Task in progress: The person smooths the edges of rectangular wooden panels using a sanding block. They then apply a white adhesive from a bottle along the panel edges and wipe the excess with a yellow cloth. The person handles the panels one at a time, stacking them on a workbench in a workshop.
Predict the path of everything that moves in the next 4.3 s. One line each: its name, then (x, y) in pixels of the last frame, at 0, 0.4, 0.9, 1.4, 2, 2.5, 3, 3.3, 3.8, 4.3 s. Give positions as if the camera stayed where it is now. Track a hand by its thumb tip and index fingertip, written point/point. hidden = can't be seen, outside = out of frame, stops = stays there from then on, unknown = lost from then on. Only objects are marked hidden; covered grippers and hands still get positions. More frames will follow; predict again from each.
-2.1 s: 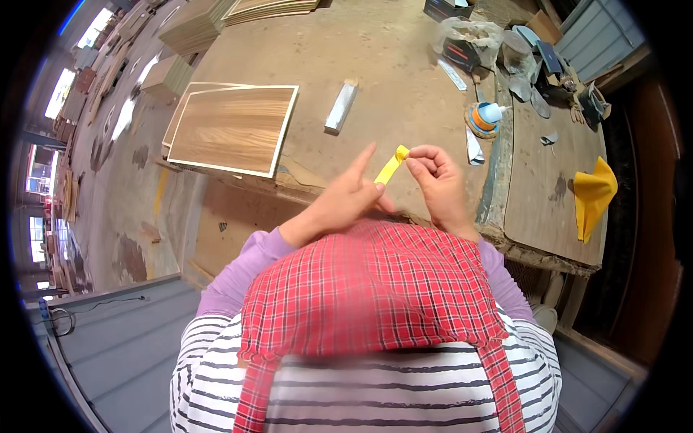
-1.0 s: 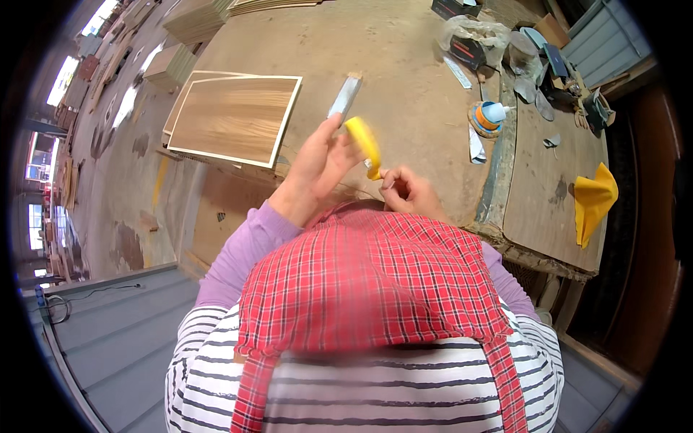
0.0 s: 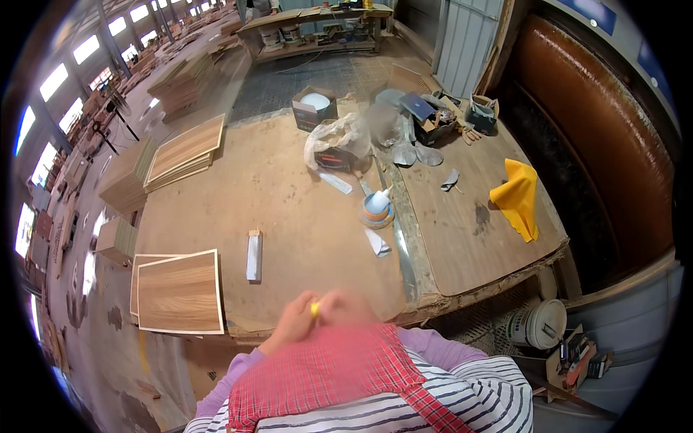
yellow tape roll: (315, 310) (346, 246) (450, 111) hidden hidden hidden hidden hidden hidden hidden
wooden sanding block with sandpaper: (254, 257) (254, 257) (254, 257) (254, 257) (254, 257) (254, 257) (287, 240) (236, 275) (205, 287) (213, 296)
white-edged wooden panel: (179, 293) (179, 293) (179, 293) (179, 293) (179, 293) (179, 293) (179, 293) (174, 292) (161, 285) (165, 286)
left hand: (313, 303)/(318, 301) (334, 228)/(348, 229) (329, 293)/(334, 288) (325, 280)/(323, 265) (256, 360)/(255, 335) (183, 373)/(186, 367) (155, 338)/(151, 336) (157, 325)/(161, 326) (146, 311)/(138, 306) (140, 293)/(141, 287)
right hand: (320, 309)/(322, 313) (352, 275)/(352, 265) (446, 122)/(452, 127) (363, 234)/(360, 238) (260, 370)/(256, 365) (261, 270)/(272, 246) (295, 254)/(309, 247) (251, 288)/(261, 281) (217, 300)/(231, 293) (222, 307)/(237, 305)

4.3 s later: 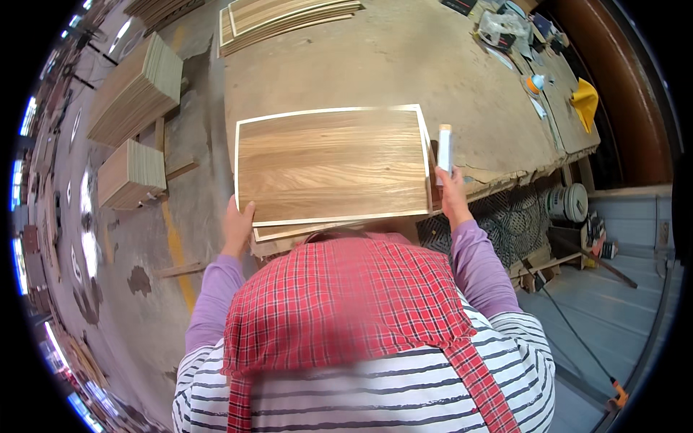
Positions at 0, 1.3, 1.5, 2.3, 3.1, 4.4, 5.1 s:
wooden sanding block with sandpaper: (445, 153) (445, 201) (440, 157) (456, 219) (431, 200) (444, 196) (436, 163)
white-edged wooden panel: (332, 166) (351, 151) (347, 149) (352, 156) (352, 162) (342, 151) (339, 151)
left hand: (252, 204)/(247, 195) (381, 201)/(386, 142) (380, 206)/(386, 147) (389, 192)/(396, 146) (285, 145)/(288, 148) (353, 202)/(381, 152) (354, 197)/(379, 143)
right hand: (437, 169)/(443, 164) (435, 229)/(453, 203) (431, 188)/(449, 162) (446, 249)/(467, 219) (428, 219)/(443, 194) (436, 211)/(448, 193) (429, 180)/(439, 161)

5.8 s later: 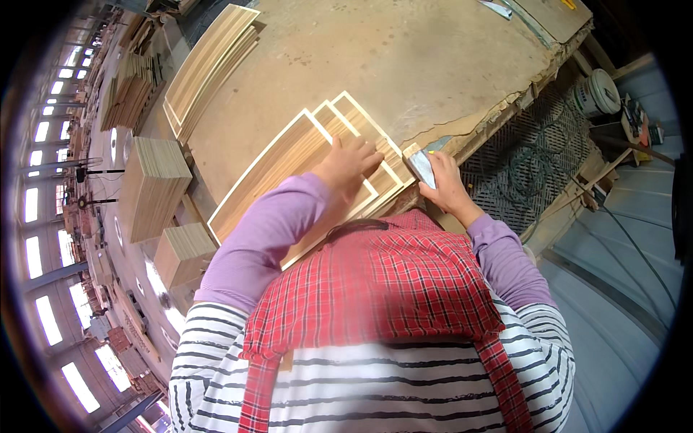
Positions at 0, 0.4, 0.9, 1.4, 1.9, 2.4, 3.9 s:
wooden sanding block with sandpaper: (421, 167) (418, 166) (340, 86) (432, 147) (425, 109) stops
white-edged wooden panel: (290, 195) (289, 196) (287, 193) (285, 198) (293, 194) (313, 187) (270, 164)
white-edged wooden panel: (310, 187) (309, 185) (307, 182) (306, 188) (302, 196) (313, 196) (257, 163)
white-edged wooden panel: (328, 178) (328, 178) (328, 178) (328, 178) (323, 184) (329, 187) (272, 155)
left hand: (348, 193)/(383, 154) (318, 231)/(328, 176) (313, 201)/(325, 169) (317, 212)/(310, 169) (264, 266)/(264, 267) (285, 257)/(277, 255) (220, 224)/(201, 206)
right hand: (423, 186)/(429, 155) (425, 190)/(427, 155) (354, 108)/(355, 84) (441, 164)/(443, 131) (389, 157)/(397, 128) (403, 157)/(409, 159) (349, 112)/(341, 84)

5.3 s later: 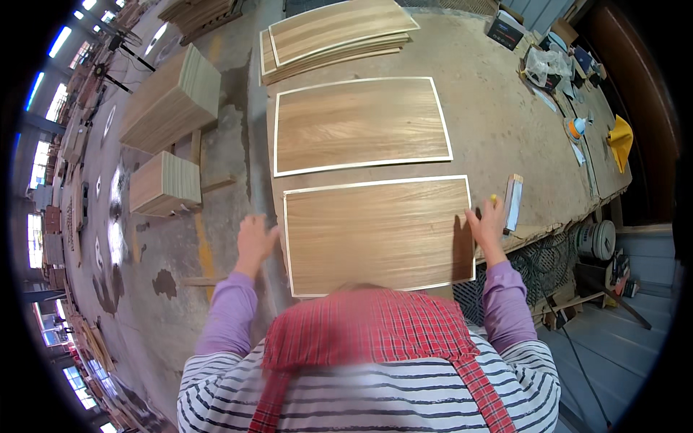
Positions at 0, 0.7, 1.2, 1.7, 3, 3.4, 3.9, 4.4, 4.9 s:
wooden sanding block with sandpaper: (512, 204) (512, 204) (512, 204) (512, 204) (512, 204) (512, 204) (512, 204) (506, 195) (471, 172)
white-edged wooden panel: (361, 123) (357, 124) (347, 144) (326, 164) (374, 215) (374, 209) (381, 228) (382, 219) (384, 228)
left hand: (277, 228)/(264, 215) (284, 165)/(282, 165) (264, 141)/(268, 141) (218, 172)/(215, 167) (325, 246)/(311, 228) (321, 242)/(307, 227) (302, 272)/(293, 255) (372, 218)/(355, 195) (435, 212)/(428, 188)
right hand: (470, 210)/(485, 199) (438, 148)/(441, 156) (469, 168)/(461, 158) (491, 153)/(491, 151) (464, 197)/(471, 192) (462, 192)/(464, 187) (451, 226)/(464, 209) (491, 200)/(513, 190) (464, 161)/(466, 161)

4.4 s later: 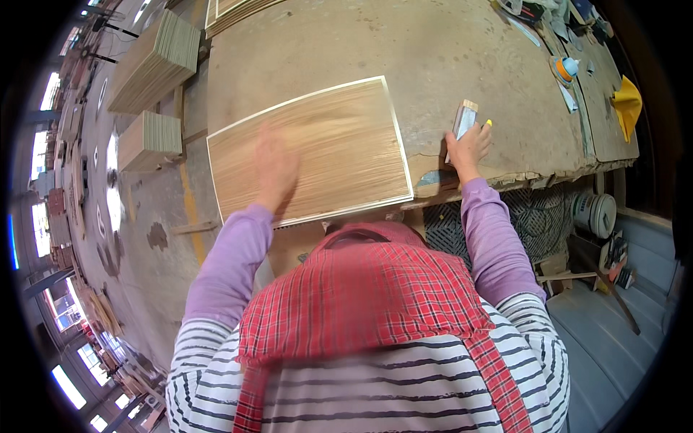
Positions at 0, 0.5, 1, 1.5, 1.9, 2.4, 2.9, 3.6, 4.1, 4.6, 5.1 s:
wooden sanding block with sandpaper: (463, 127) (409, 97) (405, 95) (404, 102) (431, 239) (429, 167) (428, 152) (413, 169) (429, 151) (415, 99) (423, 146)
left hand: (297, 149)/(278, 127) (365, 141)/(357, 115) (367, 141)/(357, 115) (367, 141)/(359, 116) (363, 138)/(359, 115) (384, 156)/(391, 147) (239, 147)/(224, 150) (228, 187)/(228, 190) (215, 188)/(216, 190) (379, 180)/(385, 153) (373, 182)/(381, 155)
right hand: (449, 133)/(478, 124) (401, 84)/(412, 86) (396, 82)/(405, 80) (391, 91)/(405, 91) (431, 242)/(442, 223) (424, 157)/(439, 143) (417, 144)/(426, 140) (402, 163)/(414, 156) (421, 138)/(429, 134) (407, 83)/(415, 86) (415, 148)/(428, 141)

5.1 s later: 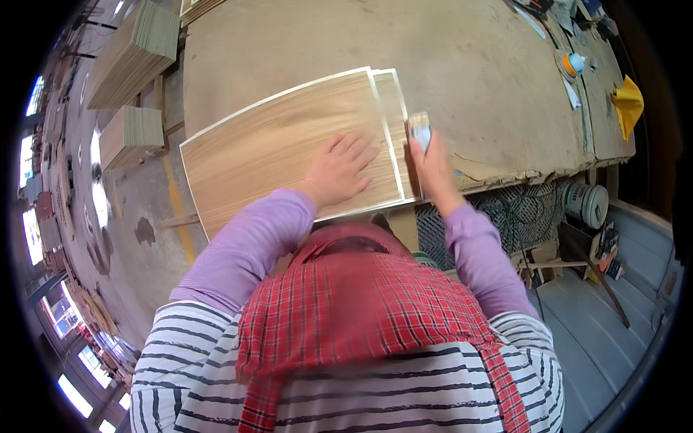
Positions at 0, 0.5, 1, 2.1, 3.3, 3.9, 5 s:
wooden sanding block with sandpaper: (420, 141) (442, 186) (412, 86) (454, 232) (400, 89) (420, 183) (401, 97)
white-edged wooden panel: (291, 154) (293, 150) (288, 158) (290, 155) (265, 164) stops
white-edged wooden panel: (309, 153) (309, 153) (309, 153) (309, 157) (284, 162) stops
left hand: (366, 180)/(375, 151) (371, 175)/(372, 143) (377, 180)/(378, 149) (402, 187)/(417, 163) (385, 200)/(392, 181) (377, 191)/(386, 179) (383, 191)/(389, 182)
right hand: (412, 143)/(425, 135) (443, 174)/(449, 164) (407, 66)/(412, 71) (449, 224)/(464, 211) (384, 76)/(404, 74) (413, 193)/(429, 177) (390, 85)/(407, 88)

